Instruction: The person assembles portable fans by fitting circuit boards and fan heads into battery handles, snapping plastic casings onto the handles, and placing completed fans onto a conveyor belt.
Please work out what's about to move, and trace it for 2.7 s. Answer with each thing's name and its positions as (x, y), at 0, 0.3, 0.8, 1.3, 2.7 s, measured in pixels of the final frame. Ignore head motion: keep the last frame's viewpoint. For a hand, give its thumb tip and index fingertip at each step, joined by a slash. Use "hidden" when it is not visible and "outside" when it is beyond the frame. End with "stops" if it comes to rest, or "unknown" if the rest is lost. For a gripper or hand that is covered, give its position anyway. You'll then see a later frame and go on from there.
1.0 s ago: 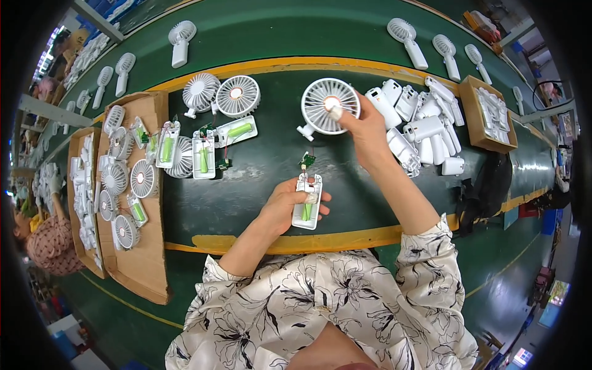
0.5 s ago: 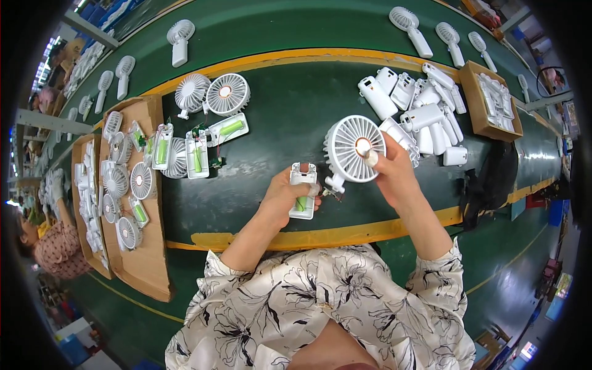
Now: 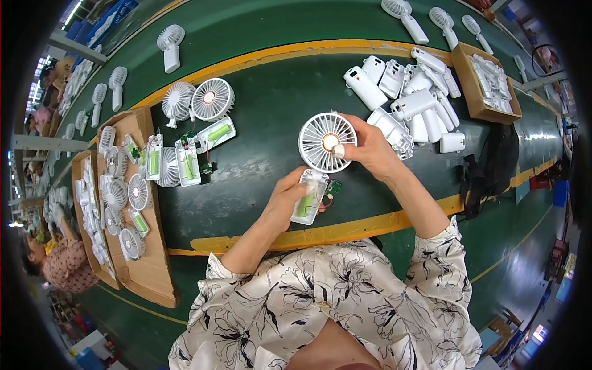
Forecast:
round white fan head: (328, 142) (320, 138) (304, 129) (322, 141) (301, 128)
small green circuit board: (334, 188) (329, 188) (305, 171) (301, 175) (311, 185)
left hand: (315, 189)/(322, 171) (315, 174)/(318, 169) (298, 161)/(310, 164) (310, 173)/(319, 179) (301, 163)/(313, 159)
right hand: (333, 151)/(331, 118) (328, 146)/(325, 112) (320, 183)/(320, 174) (322, 178)/(313, 168) (328, 188)/(324, 182)

